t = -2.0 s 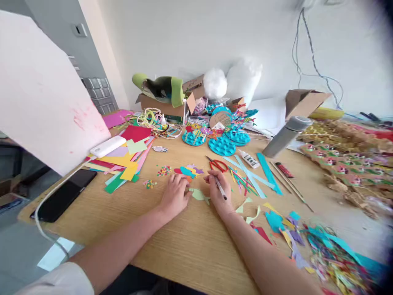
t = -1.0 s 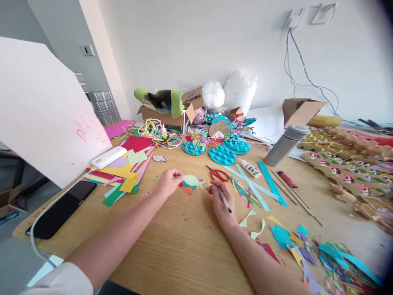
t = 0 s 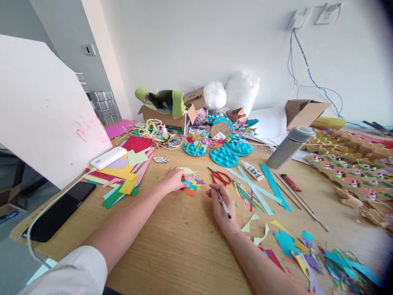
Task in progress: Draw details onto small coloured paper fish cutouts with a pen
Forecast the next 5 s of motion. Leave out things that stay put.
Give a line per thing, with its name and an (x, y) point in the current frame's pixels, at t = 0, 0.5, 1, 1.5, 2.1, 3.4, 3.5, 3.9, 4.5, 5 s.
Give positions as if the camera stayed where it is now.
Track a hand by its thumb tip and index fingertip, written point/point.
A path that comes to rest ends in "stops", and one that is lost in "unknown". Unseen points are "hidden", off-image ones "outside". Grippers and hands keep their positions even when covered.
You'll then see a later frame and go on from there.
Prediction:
blue paper fish: (190, 191) (192, 195) (195, 212) (195, 212) (193, 205) stops
translucent pen with black ends: (223, 204) (224, 204) (224, 206) (217, 209) (217, 208) (207, 193) stops
right hand: (212, 189)/(209, 188) (213, 189)/(210, 187) (212, 189)/(210, 187) (206, 195)/(201, 193) (204, 196)/(201, 194) (193, 195)/(196, 199) stops

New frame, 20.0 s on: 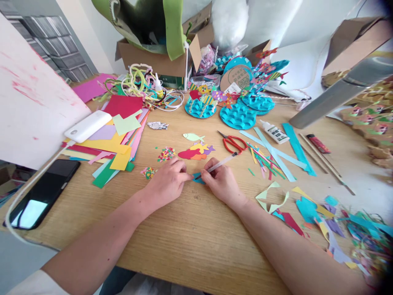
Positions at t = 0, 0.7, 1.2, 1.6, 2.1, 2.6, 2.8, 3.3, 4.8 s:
translucent pen with black ends: (217, 166) (217, 165) (216, 166) (227, 165) (228, 165) (219, 165) stops
right hand: (202, 172)/(206, 176) (202, 172)/(206, 176) (201, 172)/(205, 176) (210, 166)/(215, 169) (209, 166)/(214, 169) (203, 170)/(206, 173) stops

